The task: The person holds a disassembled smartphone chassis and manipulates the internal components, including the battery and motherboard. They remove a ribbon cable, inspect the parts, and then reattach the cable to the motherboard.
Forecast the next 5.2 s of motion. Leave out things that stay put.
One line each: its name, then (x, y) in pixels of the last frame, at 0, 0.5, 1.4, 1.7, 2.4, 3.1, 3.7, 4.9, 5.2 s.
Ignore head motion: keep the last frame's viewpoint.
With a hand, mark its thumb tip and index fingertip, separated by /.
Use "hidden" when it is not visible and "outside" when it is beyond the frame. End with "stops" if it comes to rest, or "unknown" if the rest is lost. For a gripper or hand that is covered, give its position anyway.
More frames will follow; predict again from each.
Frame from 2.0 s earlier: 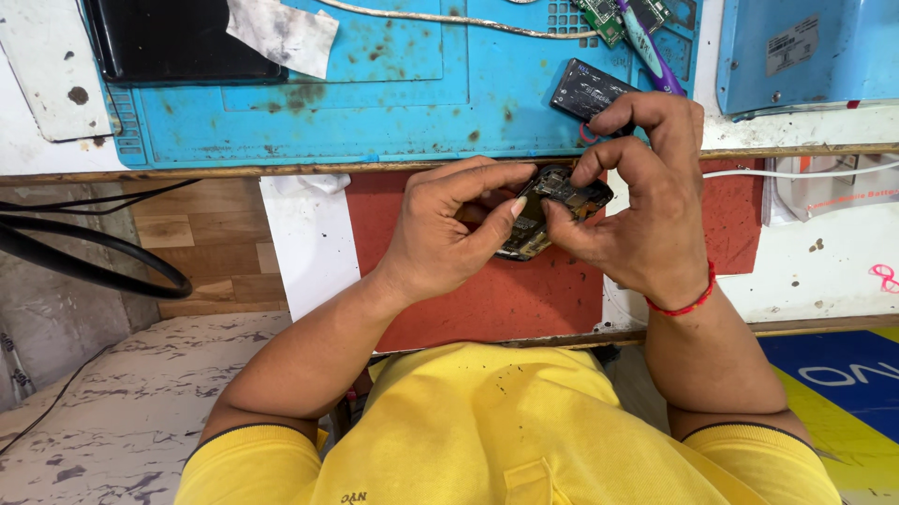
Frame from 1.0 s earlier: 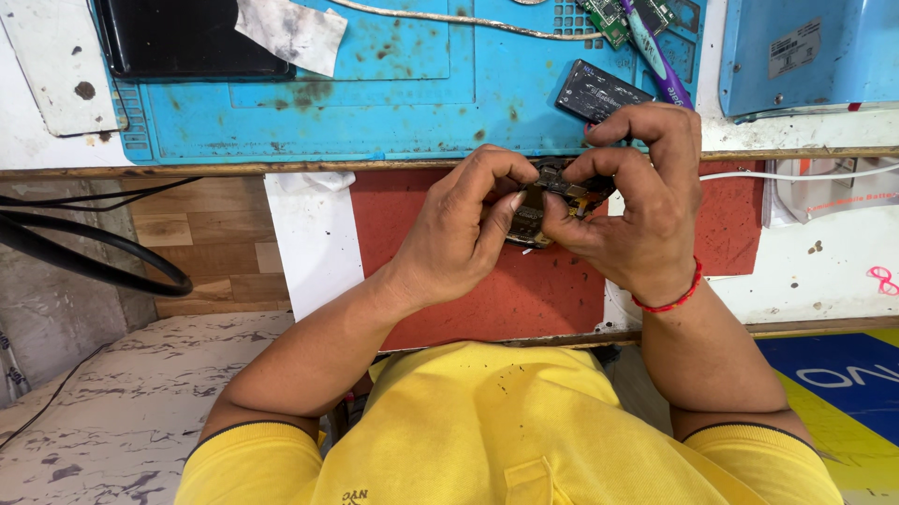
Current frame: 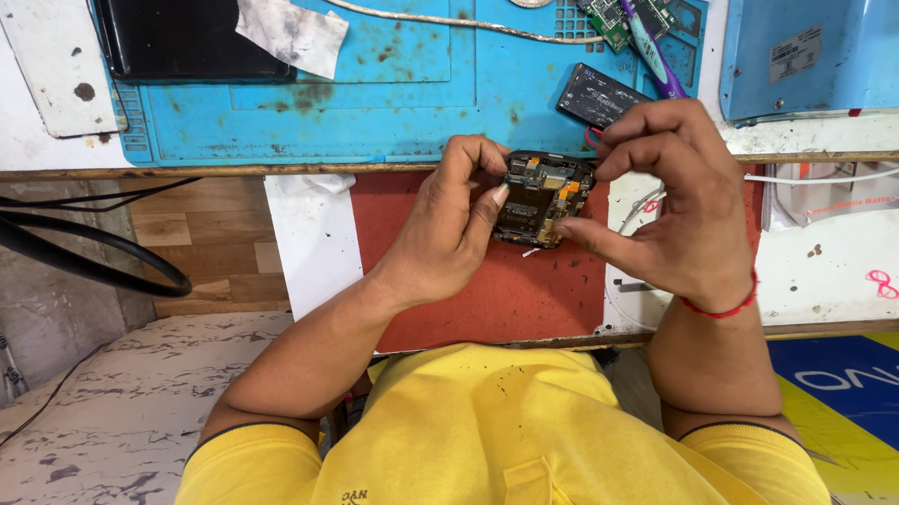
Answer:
disassembled smartphone chassis: (539, 198) (541, 190) (540, 181) (545, 190) (547, 198) (547, 183) (552, 178) (553, 193) (550, 80)
phone motherboard with metal shields: (560, 195) (562, 187) (562, 177) (568, 188) (570, 198) (570, 181) (567, 177) (569, 195) (575, 80)
left hand: (501, 190)/(497, 169) (501, 188)/(496, 163) (502, 186)/(494, 162) (511, 195)/(506, 173) (507, 192)/(504, 174) (509, 188)/(503, 167) (512, 192)/(514, 177) (506, 192)/(504, 180) (480, 83)/(483, 60)
right hand: (563, 223)/(609, 173) (581, 189)/(606, 153) (605, 181)/(661, 158) (606, 173)/(679, 129) (608, 186)/(668, 151) (620, 174)/(674, 161) (600, 189)/(656, 175) (606, 190)/(673, 176) (636, 69)/(716, 83)

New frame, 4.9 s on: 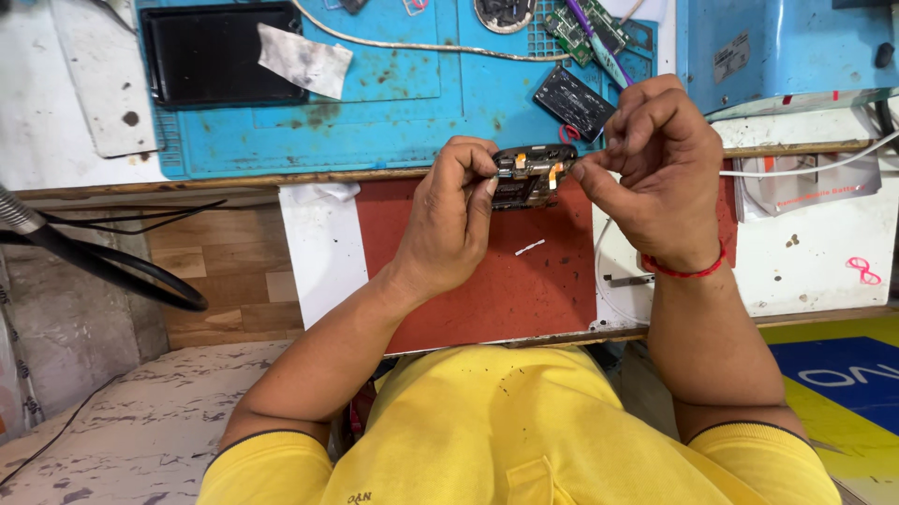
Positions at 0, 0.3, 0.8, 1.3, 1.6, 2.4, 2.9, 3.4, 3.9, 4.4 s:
disassembled smartphone chassis: (531, 175) (512, 68) (485, 59) (416, 5) outside outside (423, 42) (436, 46) (455, 50) (460, 58)
phone motherboard with metal shields: (545, 175) (531, 66) (502, 58) outside outside outside (445, 15) (461, 29) (479, 1) (487, 7)
left hand: (491, 180)/(487, 166) (457, 79)/(455, 55) (437, 69)/(432, 52) (372, 25)/(345, 2) (366, 13)/outside (383, 23)/outside (401, 91)/outside (362, 27)/outside (368, 7)/outside (374, 13)/outside
right hand: (577, 169)/(630, 147) (580, 55)/(642, 54) (539, 46)/(610, 12) (515, 16)/outside (436, 30)/outside (461, 15)/outside (478, 60)/(496, 23) (516, 71)/outside (530, 9)/outside (547, 4)/outside

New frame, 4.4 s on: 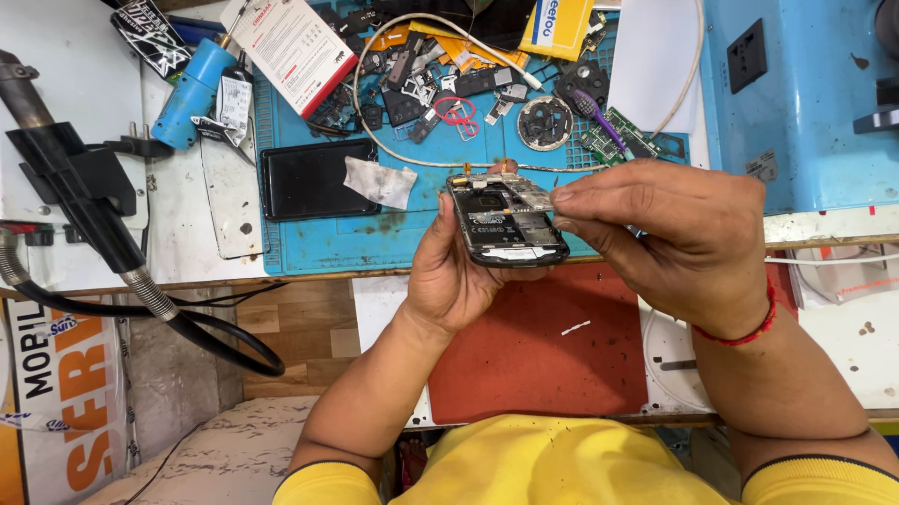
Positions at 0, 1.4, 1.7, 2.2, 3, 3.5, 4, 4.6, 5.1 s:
disassembled smartphone chassis: (506, 220) (510, 250) (515, 254) (515, 257) (520, 266) (514, 269) (503, 260) (498, 257) (488, 245)
phone motherboard with metal shields: (525, 201) (531, 235) (532, 239) (535, 240) (542, 250) (539, 262) (527, 257) (523, 253) (511, 232)
left hand: (439, 194)/(505, 165) (488, 296)/(482, 177) (503, 302)/(492, 180) (493, 305)/(492, 184) (483, 300)/(497, 185) (475, 256)/(531, 185) (469, 233)/(533, 191) (461, 235)/(531, 193) (441, 232)/(498, 169)
right hand: (568, 217)/(566, 198) (535, 266)/(537, 216) (545, 264)/(514, 208) (539, 275)/(533, 206) (554, 283)/(513, 210) (552, 231)/(550, 214) (556, 211)/(552, 198) (558, 217)/(553, 187) (507, 254)/(525, 187)

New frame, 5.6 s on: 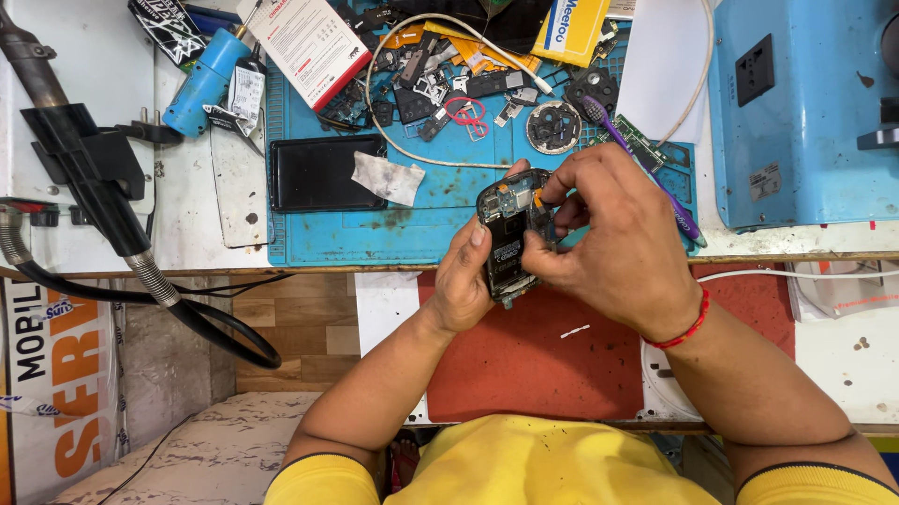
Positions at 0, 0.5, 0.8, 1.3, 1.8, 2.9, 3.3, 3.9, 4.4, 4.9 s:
disassembled smartphone chassis: (511, 233) (512, 229) (510, 226) (515, 225) (515, 231) (505, 231) (497, 237) (492, 256) (497, 247) (488, 241)
phone motherboard with metal shields: (538, 219) (536, 215) (533, 207) (539, 210) (539, 214) (528, 215) (523, 223) (509, 252) (509, 249) (507, 235)
left hand: (481, 223)/(522, 170) (473, 224)/(505, 157) (469, 222)/(491, 150) (480, 241)/(487, 155) (474, 241)/(491, 160) (458, 245)/(484, 174) (453, 256)/(494, 181) (472, 308)/(479, 228) (479, 302)/(483, 225) (454, 289)/(481, 205)
right hand: (531, 231)/(550, 193) (523, 226)/(542, 160) (522, 224)/(547, 171) (534, 230)/(545, 179) (537, 238)/(542, 169) (523, 240)/(539, 172) (514, 251)/(534, 197) (519, 258)/(537, 216) (519, 249)/(534, 206) (512, 253)/(530, 212)

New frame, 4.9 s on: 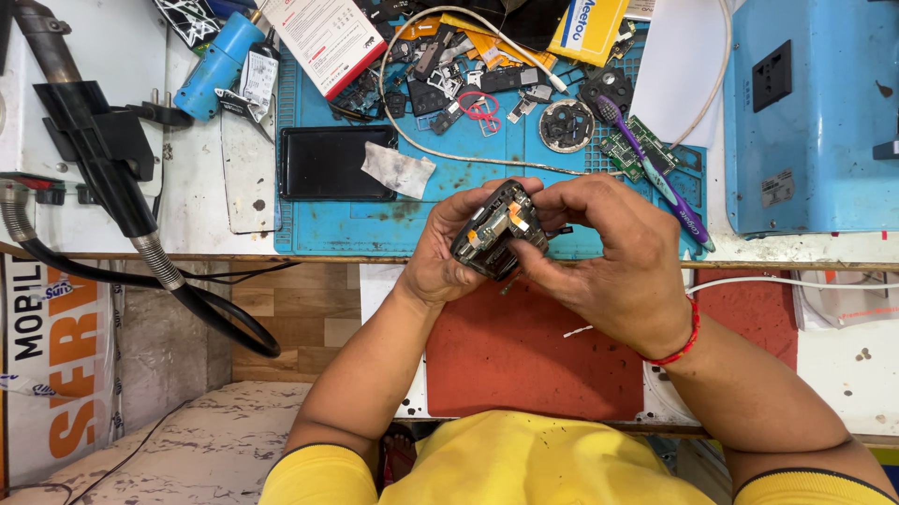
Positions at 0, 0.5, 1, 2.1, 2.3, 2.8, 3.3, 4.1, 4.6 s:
disassembled smartphone chassis: (497, 230) (499, 224) (494, 219) (500, 209) (500, 212) (489, 201) (483, 154) (478, 135) (513, 160)
phone motherboard with metal shields: (517, 224) (519, 217) (519, 218) (538, 212) (570, 208) (640, 143) (672, 124) (661, 143) (681, 143)
left hand: (461, 277)/(492, 195) (468, 262)/(500, 175) (460, 253)/(492, 167) (466, 223)/(490, 132) (460, 220)/(486, 138) (433, 189)/(504, 146) (411, 128)/(510, 88) (400, 90)/(509, 59) (435, 115)/(551, 90)
right hand: (521, 243)/(541, 202) (520, 238)/(546, 186) (514, 241)/(520, 200) (541, 229)/(583, 185) (567, 208)/(615, 163) (665, 143)/(637, 107) (710, 131)/(680, 112) (699, 143)/(668, 121) (728, 159)/(691, 139)

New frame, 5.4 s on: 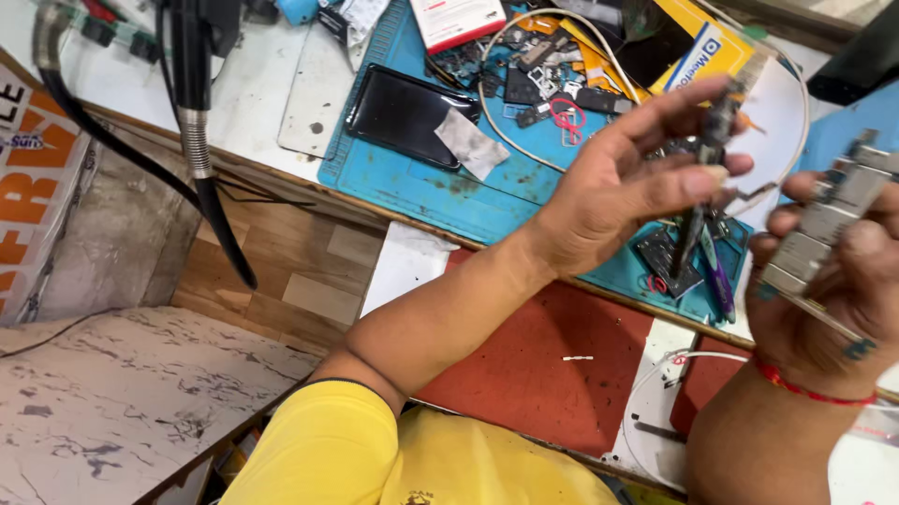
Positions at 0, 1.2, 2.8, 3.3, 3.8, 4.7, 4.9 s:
disassembled smartphone chassis: (707, 175) (610, 149) (643, 312) (663, 325) (651, 326) (649, 318) (652, 305)
phone motherboard with metal shields: (832, 217) (670, 307) (627, 346) (643, 353) (633, 352) (632, 343) (639, 323)
white and red retail box: (458, 17) (458, 17) hidden (486, 38) (489, 20) outside outside
blue cylindrical rotary tool: (298, 7) (298, 7) (298, 7) (298, 7) (298, 7) outside outside
left hand: (698, 177)/(705, 107) (542, 105)/(634, 97) (617, 257)/(623, 208) (465, 57)/(456, 21) outside (435, 19)/(420, 3) (582, 206)/(580, 192)
right hand: (856, 241)/(832, 216) (682, 342)/(695, 265) (652, 359)/(653, 348) (667, 362)/(666, 350) (656, 361)/(652, 349) (655, 349)/(648, 340) (662, 337)/(658, 328)

